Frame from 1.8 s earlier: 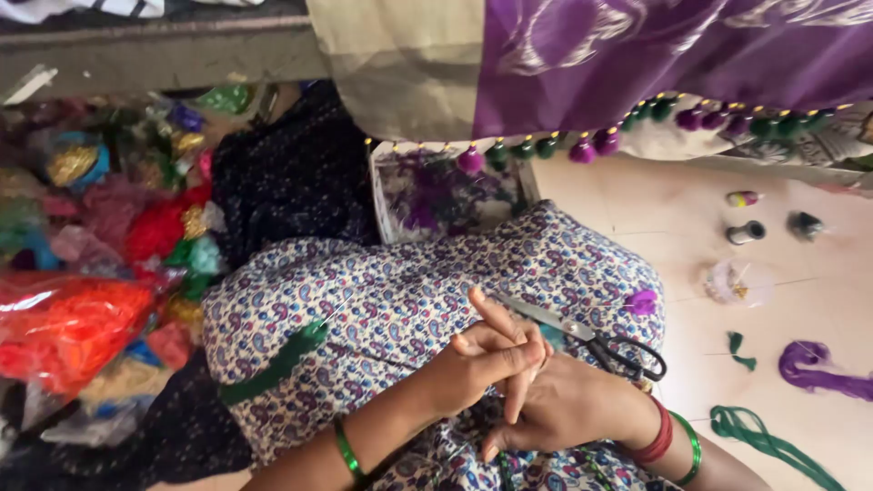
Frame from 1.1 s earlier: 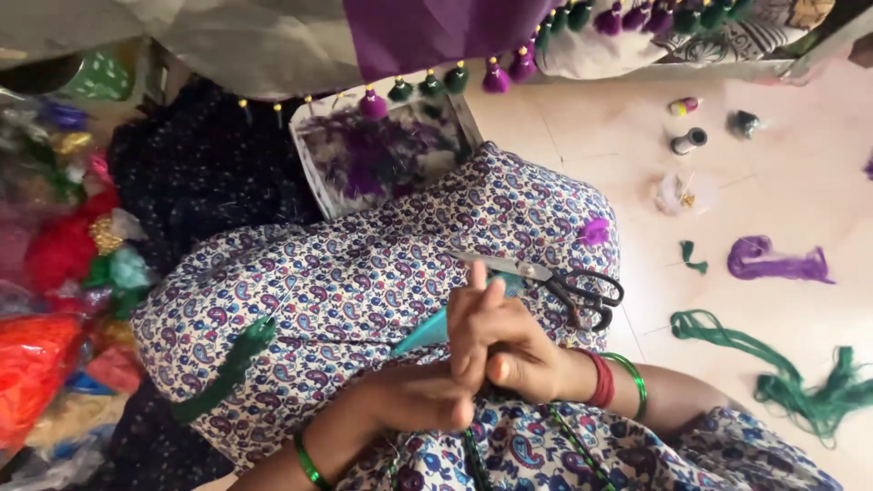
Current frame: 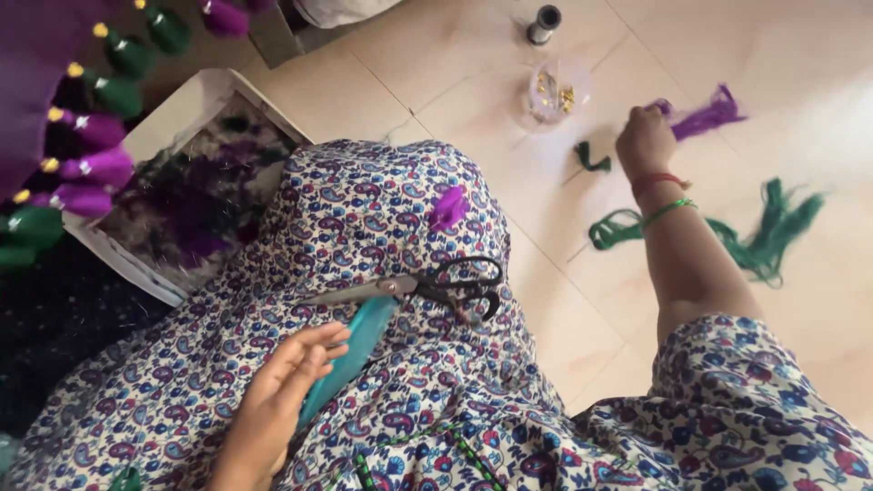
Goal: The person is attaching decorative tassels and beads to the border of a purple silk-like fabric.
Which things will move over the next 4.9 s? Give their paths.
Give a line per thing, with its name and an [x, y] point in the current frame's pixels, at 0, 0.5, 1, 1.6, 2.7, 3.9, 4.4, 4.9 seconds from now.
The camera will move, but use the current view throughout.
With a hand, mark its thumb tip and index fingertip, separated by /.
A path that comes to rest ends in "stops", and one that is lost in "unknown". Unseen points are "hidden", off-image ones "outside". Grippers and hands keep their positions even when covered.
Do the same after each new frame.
purple silk thread bundle: [693, 120] [712, 134] [636, 263] hidden hidden hidden outside hidden
purple and gold tasseled silk fabric: [41, 95] [41, 95] [41, 95] [41, 95] [41, 95] [41, 95] [41, 95] [83, 104]
left hand: [318, 347]/[341, 327] [321, 344]/[337, 328] [369, 327]/[376, 313] [225, 383]/[263, 354] [204, 343]/[186, 313] outside [257, 388]/[265, 390] [111, 330]/[93, 302]
right hand: [628, 123]/[629, 123] [663, 113]/[663, 109] [616, 165]/[619, 149] [173, 369]/[136, 343] unknown

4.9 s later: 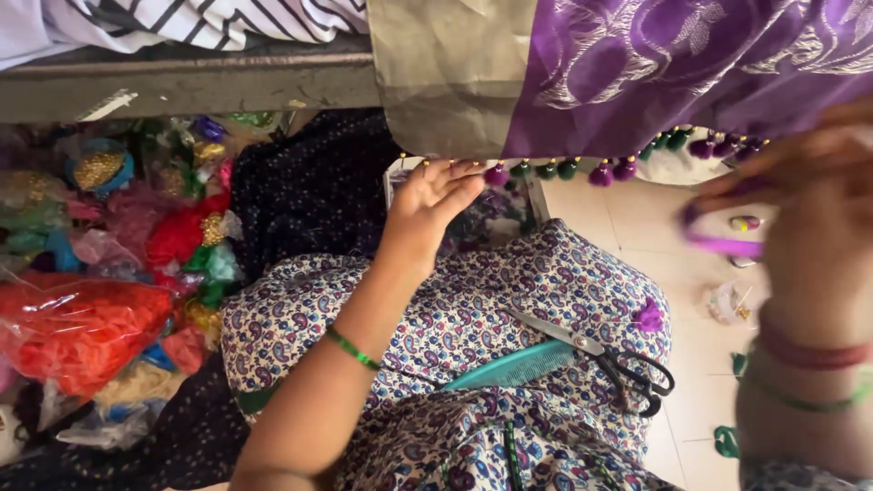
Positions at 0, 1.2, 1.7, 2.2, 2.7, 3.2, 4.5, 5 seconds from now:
purple silk thread bundle: hidden hidden hidden hidden hidden [518, 266] [636, 162] [664, 154]
purple and gold tasseled silk fabric: [600, 79] [596, 97] [590, 106] [591, 101] [618, 86] [653, 62] [594, 123] [589, 135]
left hand: [475, 188]/[475, 168] [497, 256]/[496, 247] [497, 260]/[499, 256] [502, 264]/[500, 259] [497, 265]/[502, 256] [521, 229]/[534, 217] [515, 241]/[517, 254] [497, 235]/[504, 241]

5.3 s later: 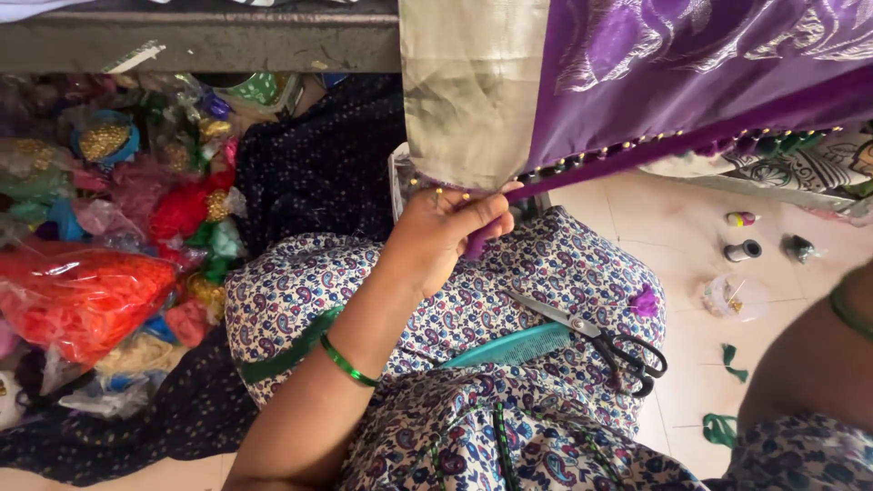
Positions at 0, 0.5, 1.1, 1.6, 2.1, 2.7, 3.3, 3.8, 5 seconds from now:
purple silk thread bundle: [655, 151] [514, 265] [497, 219] [516, 228] [529, 208] [506, 228] [497, 217] [504, 214] [463, 236]
teal plastic comb: [510, 346] [510, 346] [510, 346] [510, 346] [510, 346] [510, 346] [510, 346] [510, 346] [608, 190]
purple and gold tasseled silk fabric: [607, 75] [614, 79] [607, 67] [605, 76] [600, 77] [607, 72] [595, 97] [611, 61] [593, 59]
left hand: [499, 203]/[509, 196] [501, 198]/[505, 189] [489, 218]/[495, 213] [504, 162]/[510, 167] [503, 169]/[510, 181] [505, 192]/[508, 182] [491, 210]/[495, 209] [509, 187]/[522, 184] [492, 184]/[499, 198]

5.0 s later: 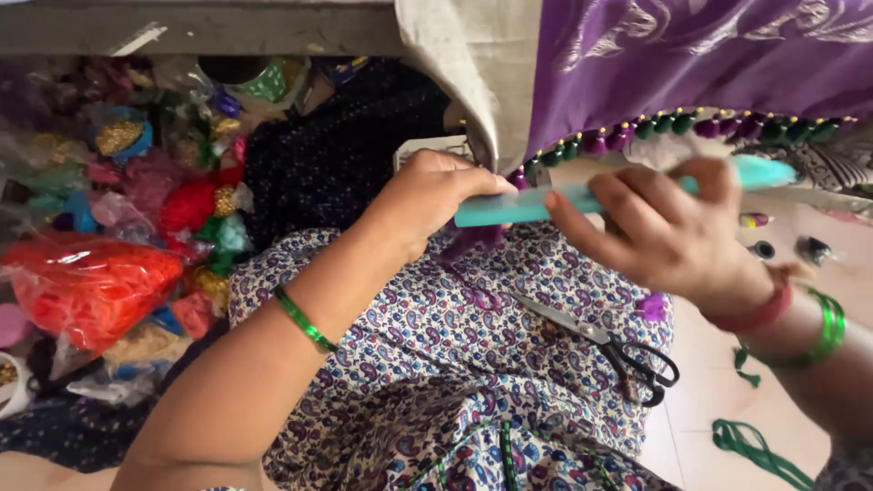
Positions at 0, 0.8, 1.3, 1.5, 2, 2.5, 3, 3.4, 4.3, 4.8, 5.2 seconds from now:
purple silk thread bundle: [475, 239] [471, 237] [491, 225] [473, 250] [488, 224] [486, 222] [495, 231] [465, 226] [519, 217] [511, 211] [508, 213]
teal plastic comb: [621, 194] [596, 216] [598, 239] [609, 201] [614, 235] [604, 272] [686, 260] [619, 218] [503, 340] stops
purple and gold tasseled silk fabric: [607, 65] [605, 72] [603, 75] [593, 79] [595, 80] [593, 89] [601, 100] [580, 89] [615, 79] [605, 80] [605, 80]
left hand: [505, 187]/[510, 202] [505, 196]/[504, 212] [502, 195]/[505, 209] [502, 200]/[503, 211] [493, 189]/[499, 203] [496, 195]/[499, 208] [495, 209]/[511, 202] [482, 191]/[499, 203] [496, 197]/[497, 190] [502, 235]/[491, 236] [499, 229]/[492, 231]
right hand: [576, 228]/[546, 227] [584, 223]/[553, 204] [573, 246]/[545, 238] [573, 228]/[554, 214] [571, 240]/[543, 230] [600, 266]/[573, 272] [646, 237]/[670, 239] [592, 259]/[603, 234] [526, 221]/[510, 234] [512, 221]/[500, 233] [509, 220]/[498, 237]

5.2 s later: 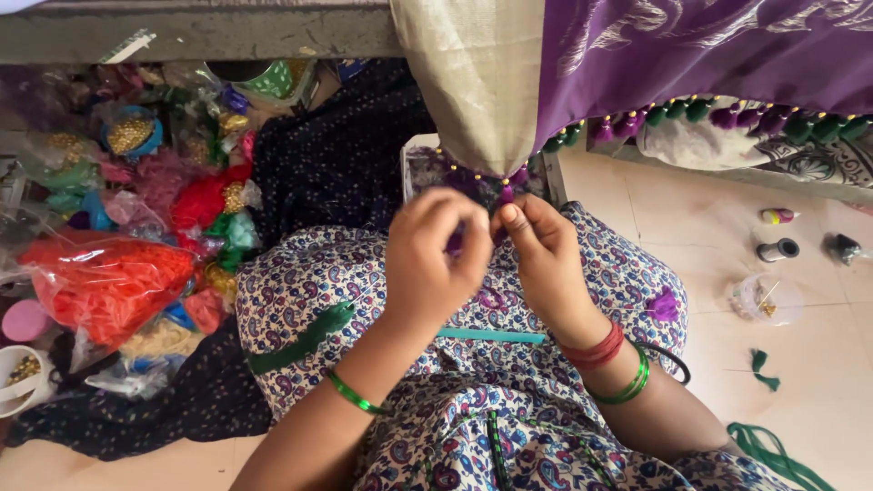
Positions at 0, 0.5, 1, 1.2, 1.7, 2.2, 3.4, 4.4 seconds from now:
purple silk thread bundle: [503, 202] [502, 205] [504, 202] [499, 208] [500, 199] [505, 201] [504, 211] [499, 233]
purple and gold tasseled silk fabric: [607, 59] [610, 55] [612, 48] [604, 49] [602, 55] [624, 36] [626, 21] [633, 28]
left hand: [491, 220]/[484, 221] [505, 223]/[502, 217] [476, 196]/[475, 186] [494, 201]/[489, 191] [499, 243]/[486, 247] [487, 197]/[479, 201] [501, 195]/[513, 198] [492, 199]/[504, 200]
right hand: [505, 209]/[494, 227] [530, 184]/[517, 184] [513, 207]/[499, 222] [508, 210]/[493, 223] [502, 210]/[492, 226] [507, 211]/[492, 228] [505, 217]/[503, 210] [527, 214]/[524, 211]

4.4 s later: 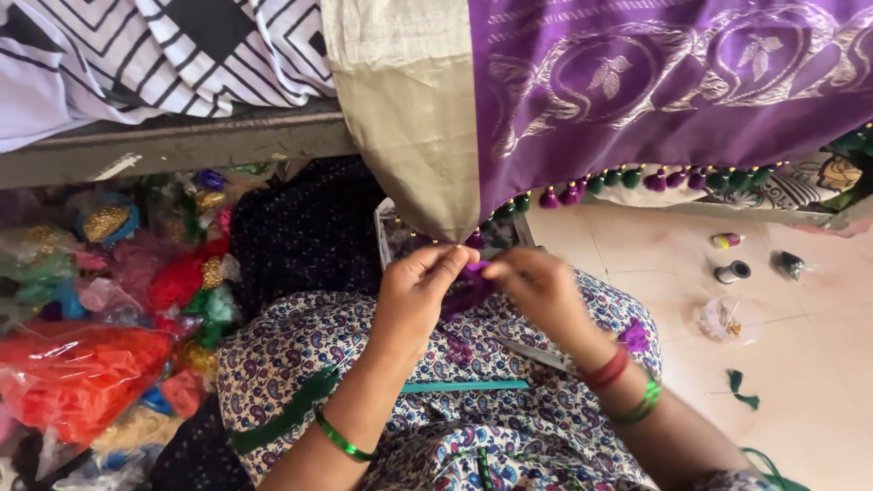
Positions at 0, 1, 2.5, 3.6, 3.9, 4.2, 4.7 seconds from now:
purple silk thread bundle: [471, 284] hidden hidden hidden [461, 320] [472, 299] hidden
purple and gold tasseled silk fabric: [559, 102] [536, 109] [558, 107] [553, 117] [574, 107] [571, 103] [568, 101]
left hand: [461, 255]/[472, 253] [476, 266]/[477, 258] [477, 259]/[489, 260] [475, 255]/[489, 255] [459, 257]/[471, 260] [477, 284]/[488, 280] [439, 267]/[447, 262]
right hand: [495, 264]/[492, 261] outside [565, 293]/[544, 274] [499, 318]/[496, 298] [500, 331]/[491, 317] [510, 252]/[492, 247] [429, 257]/[411, 245]

